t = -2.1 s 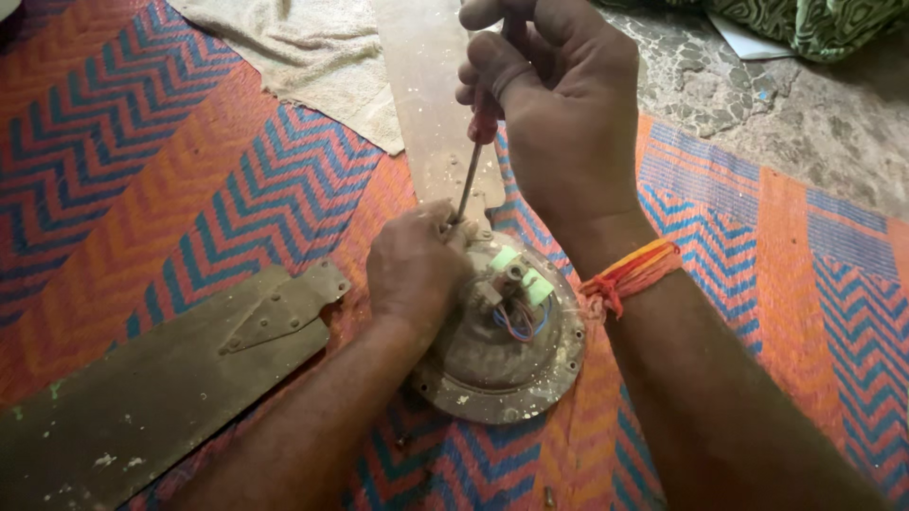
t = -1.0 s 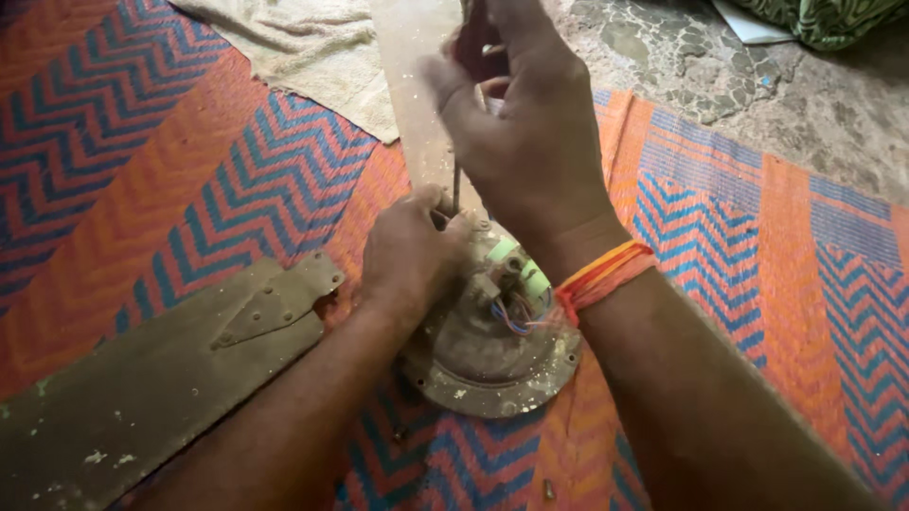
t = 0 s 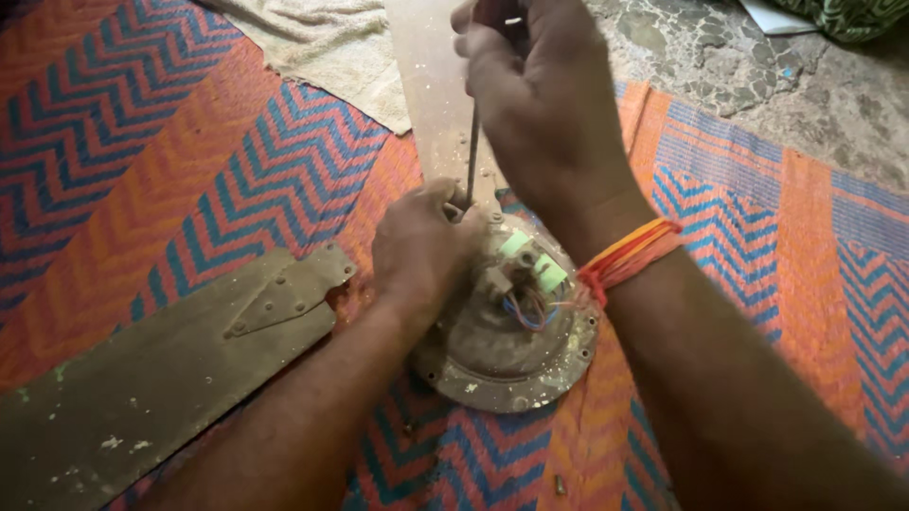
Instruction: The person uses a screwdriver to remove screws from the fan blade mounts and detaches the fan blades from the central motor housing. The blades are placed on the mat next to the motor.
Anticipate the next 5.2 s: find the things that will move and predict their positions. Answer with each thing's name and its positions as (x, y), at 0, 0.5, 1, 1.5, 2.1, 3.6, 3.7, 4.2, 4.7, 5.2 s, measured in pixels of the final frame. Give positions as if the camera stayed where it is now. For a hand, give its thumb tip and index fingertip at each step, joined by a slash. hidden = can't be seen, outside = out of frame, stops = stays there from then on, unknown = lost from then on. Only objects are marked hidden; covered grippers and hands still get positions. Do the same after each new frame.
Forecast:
right hand: (455, 37)/(468, 16) (468, 30)/(493, 37) (454, 15)/(468, 16) (447, 18)/(487, 33) (460, 27)/(474, 30) (480, 32)/(490, 23) (481, 36)/(486, 29) (456, 41)/(486, 36) (463, 47)/(491, 34) (482, 39)/(492, 29)

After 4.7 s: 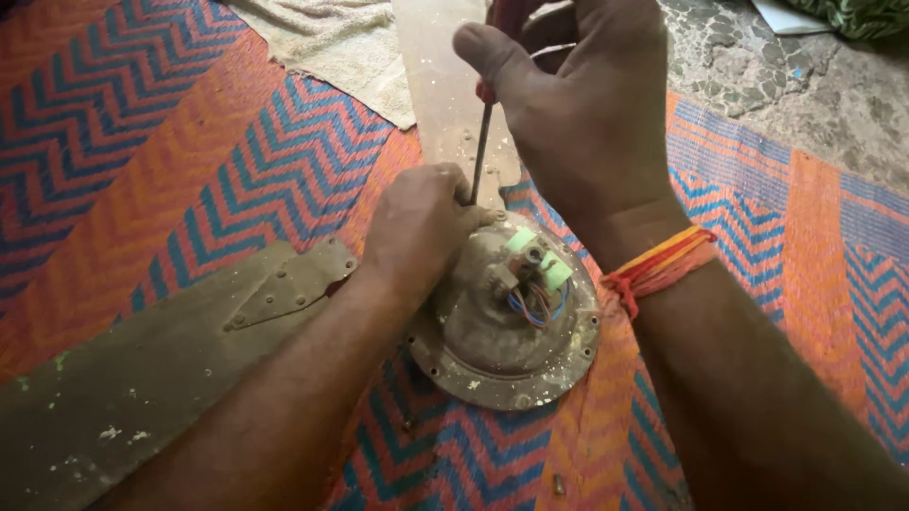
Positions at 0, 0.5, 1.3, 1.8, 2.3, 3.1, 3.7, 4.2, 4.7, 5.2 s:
red-handled screwdriver: (489, 99) (498, 89) (500, 84) (504, 92) (505, 95) (571, 90) (593, 149) (607, 147) (606, 151) (596, 106)
left hand: (492, 217)/(464, 205) (488, 215)/(464, 201) (492, 212)/(462, 204) (486, 213)/(462, 208) (468, 206)/(462, 209) (494, 209)/(468, 200) (482, 206)/(465, 202) (440, 197)/(435, 196) (435, 206)/(422, 203) (532, 212)/(529, 189)
right hand: (471, 37)/(499, 24) (489, 29)/(500, 19) (510, 30)/outside (498, 25)/outside (522, 39)/outside (596, 42)/(617, 32) (612, 132)/(668, 52) (627, 132)/(690, 59) (624, 136)/(690, 60) (616, 58)/(639, 32)

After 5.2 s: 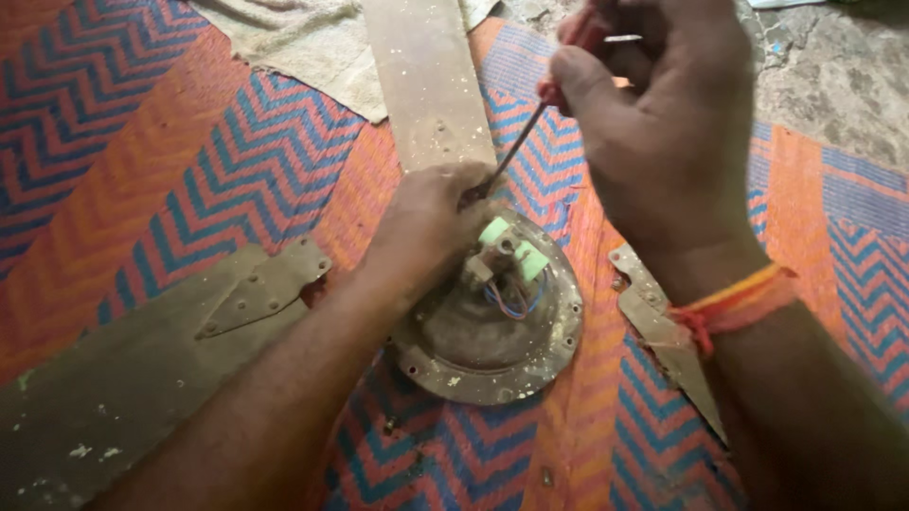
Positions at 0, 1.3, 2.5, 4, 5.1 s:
red-handled screwdriver: (548, 97) (512, 76) (494, 78) stops
left hand: (501, 205)/(498, 182) (487, 190)/(476, 183) (489, 188)/(470, 185) (496, 197)/(478, 187) (487, 200)/(466, 187)
right hand: (566, 46)/(584, 19) (496, 25)/(526, 6) (488, 23)/(509, 10) (458, 24)/outside (491, 4)/(510, 10)

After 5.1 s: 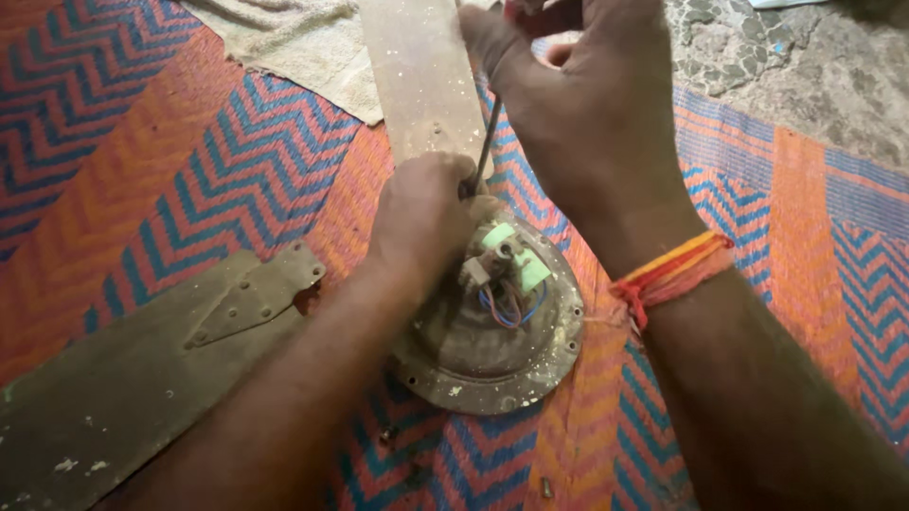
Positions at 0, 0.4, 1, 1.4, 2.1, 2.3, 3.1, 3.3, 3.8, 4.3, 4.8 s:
red-handled screwdriver: (501, 88) (496, 92) (496, 81) (500, 84) (502, 83) (504, 87) (513, 87) (512, 79) (510, 86) (503, 77) (520, 81)
right hand: (495, 14)/(515, 20) (464, 35)/(504, 19) (521, 16)/(510, 23) (509, 18)/(505, 33) (503, 12)/(514, 20) (471, 14)/(515, 2) (502, 21)/(530, 12) (515, 16)/(515, 17) (501, 3)/(523, 4) (512, 17)/(523, 22) (530, 20)/(534, 19)

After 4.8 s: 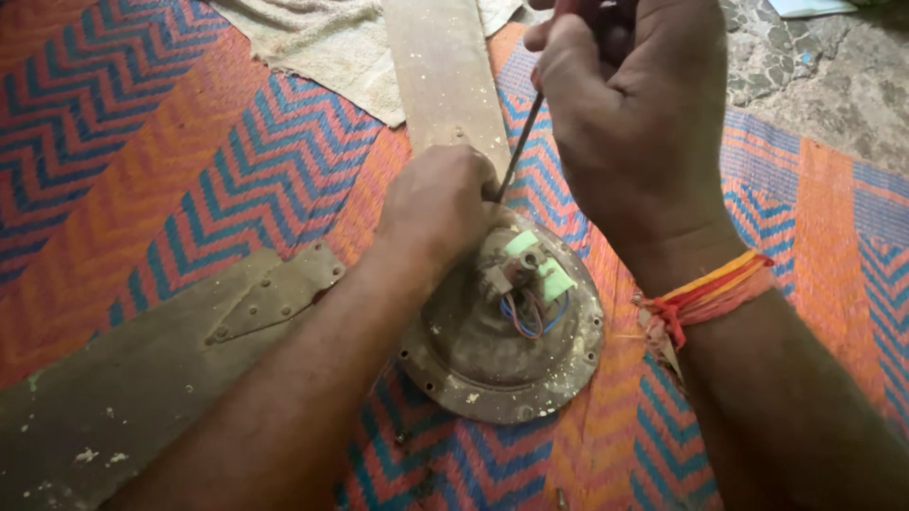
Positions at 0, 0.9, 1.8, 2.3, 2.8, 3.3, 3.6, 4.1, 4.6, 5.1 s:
red-handled screwdriver: (543, 88) (544, 88) (537, 85) (523, 89) (563, 72) (711, 75) (648, 209) (592, 235) (585, 211) (609, 256)
metal fan blade: (446, 75) (446, 75) (446, 75) (446, 75) (446, 75) (446, 75) (446, 75) (443, 77) (454, 47) (465, 88)
left hand: (507, 220)/(488, 204) (509, 220)/(492, 197) (516, 220)/(488, 202) (513, 218)/(487, 203) (510, 217)/(487, 200) (496, 218)/(489, 206) (490, 207)/(482, 198) (482, 188)/(477, 182) (456, 183)/(452, 177) (449, 193)/(449, 188)
right hand: (555, 26)/(559, 25) (540, 38)/(557, 35) (553, 20)/(553, 10) (532, 38)/(533, 21) outside/(593, 22) (759, 9)/(762, 3) (594, 130)/(597, 115) (506, 216)/(509, 201) (523, 138)/(523, 120) (531, 196)/(538, 172)

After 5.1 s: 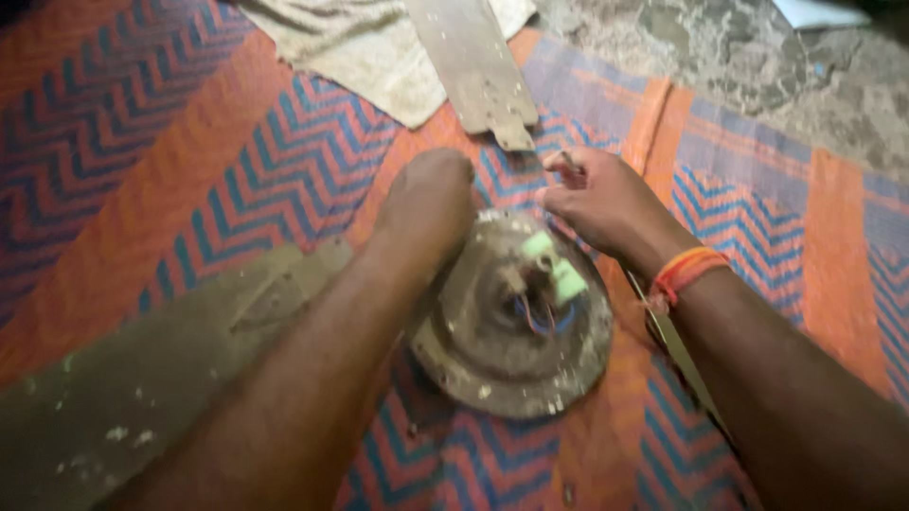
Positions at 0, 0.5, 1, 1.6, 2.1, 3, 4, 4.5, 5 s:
red-handled screwdriver: (616, 255) (629, 328) (642, 401) (629, 400) (624, 380) (612, 400) (605, 437) stops
round fan motor housing: (511, 314) (506, 307) (515, 361) (506, 365) (500, 345) (505, 362) (499, 346) (499, 338) (496, 335)
left hand: (460, 190)/(460, 186) (463, 252)/(449, 239) (453, 348)/(443, 288) (458, 342)/(440, 315) (451, 322)/(415, 285) (482, 341)/(516, 295) (449, 297)/(431, 288) (425, 288)/(423, 259) (415, 296)/(394, 293)
right hand: (541, 195)/(548, 172) (567, 265)/(569, 240) (595, 354)/(587, 328) (583, 352)/(584, 348) (578, 333)/(577, 317) (585, 358)/(597, 338) (576, 362)/(586, 368) (567, 368)/(584, 366) (565, 367)/(578, 360)

